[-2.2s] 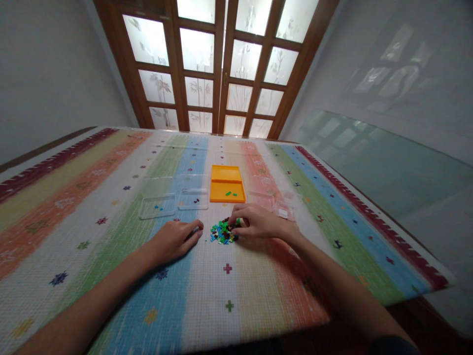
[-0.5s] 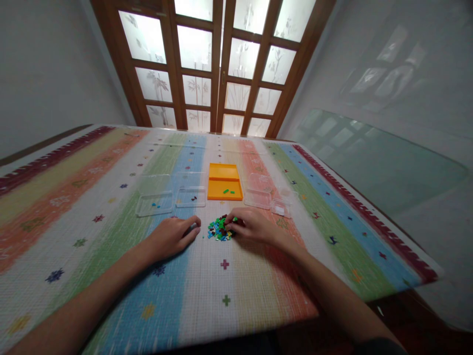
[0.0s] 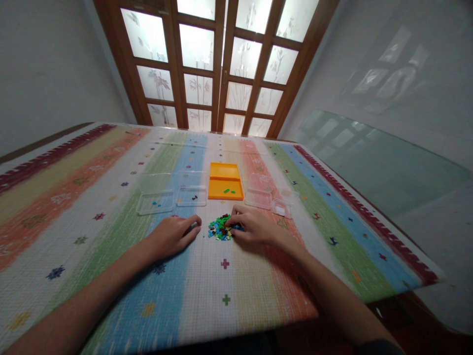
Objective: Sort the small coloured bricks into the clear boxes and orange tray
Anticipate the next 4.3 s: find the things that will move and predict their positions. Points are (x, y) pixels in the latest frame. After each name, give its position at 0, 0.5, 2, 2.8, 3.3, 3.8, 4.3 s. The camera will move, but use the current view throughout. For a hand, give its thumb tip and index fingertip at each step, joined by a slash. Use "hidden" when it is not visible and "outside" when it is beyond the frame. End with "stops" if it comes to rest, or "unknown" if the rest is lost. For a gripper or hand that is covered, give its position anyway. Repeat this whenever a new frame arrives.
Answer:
pink brick: hidden hidden hidden (226, 228) (261, 196) (262, 197) hidden
right hand: (231, 232)/(224, 229) (230, 229)/(226, 231) (231, 232)/(225, 233) (228, 229)/(227, 231) (263, 197)/(260, 199) (264, 198)/(262, 199) (236, 240)/(227, 241)

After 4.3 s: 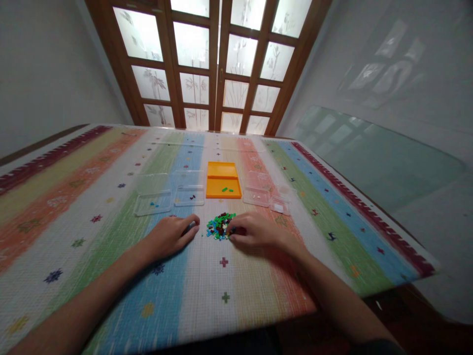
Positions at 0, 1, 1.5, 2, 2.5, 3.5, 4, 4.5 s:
white brick: (228, 234) (238, 217) (283, 198) hidden hidden hidden hidden hidden
white brick: hidden hidden hidden hidden hidden hidden (226, 229) (271, 196)
right hand: (234, 238)/(226, 239) (239, 220)/(237, 221) (282, 199)/(287, 208) (271, 198)/(273, 205) (232, 234)/(225, 236) (230, 234)/(227, 235) (230, 234)/(228, 234) (271, 199)/(273, 204)

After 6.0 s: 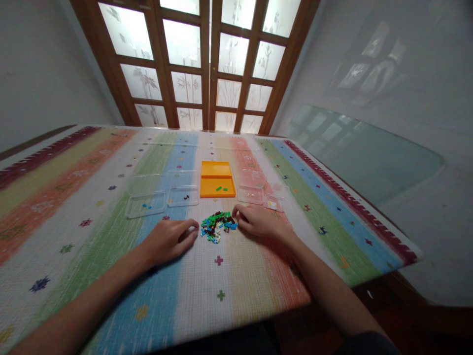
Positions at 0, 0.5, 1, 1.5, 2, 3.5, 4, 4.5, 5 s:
light blue brick: hidden hidden hidden (203, 229) (159, 195) hidden hidden hidden hidden
light blue brick: hidden hidden hidden hidden hidden (202, 229) (156, 196) (154, 203) hidden
left hand: (196, 235)/(198, 233) (204, 236)/(202, 233) (204, 236)/(204, 238) (202, 231)/(202, 235) (156, 201)/(158, 194) (200, 233)/(203, 234) (154, 198)/(152, 197) (150, 203)/(155, 205) (169, 211)/(178, 211)

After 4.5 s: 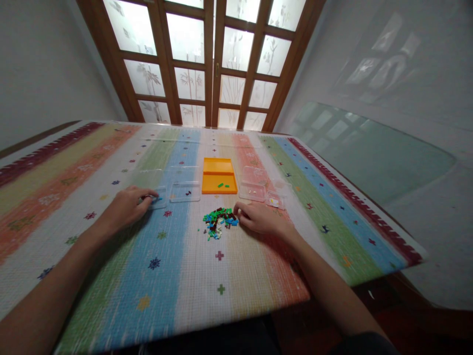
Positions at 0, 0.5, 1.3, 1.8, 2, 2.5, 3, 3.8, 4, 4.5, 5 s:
dark brown brick: hidden hidden (206, 228) (182, 196) (180, 192) (183, 193) hidden hidden hidden hidden hidden
dark brown brick: hidden hidden hidden hidden hidden hidden hidden (201, 213) (184, 196) (179, 192) (180, 195)
left hand: (152, 198)/(157, 200) (171, 205)/(180, 206) (205, 232)/(206, 235) (182, 198)/(180, 197) (178, 192)/(178, 193) (180, 193)/(185, 195) (201, 216)/(205, 217) (199, 214)/(199, 214) (183, 198)/(182, 197) (176, 194)/(179, 194) (176, 193)/(181, 193)

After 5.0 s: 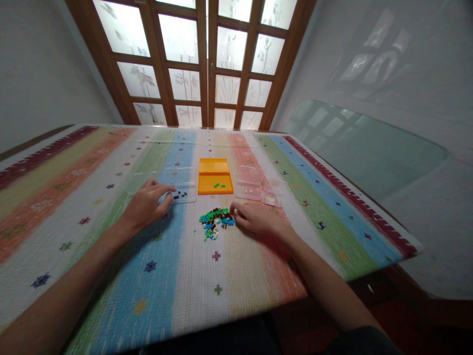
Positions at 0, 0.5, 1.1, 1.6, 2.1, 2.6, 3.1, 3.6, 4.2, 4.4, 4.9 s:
green brick: hidden (225, 209) (226, 201) (210, 183) (207, 186) stops
green brick: hidden hidden hidden hidden hidden (224, 208) (217, 181) stops
left hand: (171, 195)/(177, 195) (198, 219)/(204, 218) (196, 220)/(202, 220) (197, 222)/(201, 222) stops
right hand: (237, 217)/(232, 218) (231, 212)/(225, 212) (233, 203)/(231, 204) (215, 184)/(213, 183) (226, 206)/(223, 207) (229, 210)/(225, 212) (220, 182)/(217, 182) (220, 180)/(216, 180) (222, 222)/(215, 224) stops

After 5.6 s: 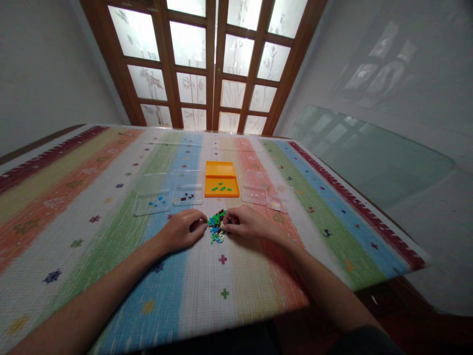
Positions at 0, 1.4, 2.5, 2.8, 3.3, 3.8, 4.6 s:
pink brick: (223, 224) (246, 201) hidden hidden hidden hidden hidden
pink brick: hidden hidden (222, 222) (233, 210) (249, 192) (246, 192) hidden
right hand: (225, 228)/(225, 229) (249, 204)/(246, 206) (223, 228)/(219, 229) (237, 210)/(235, 211) (252, 193)/(250, 194) (249, 194)/(247, 192) (226, 234)/(218, 237)

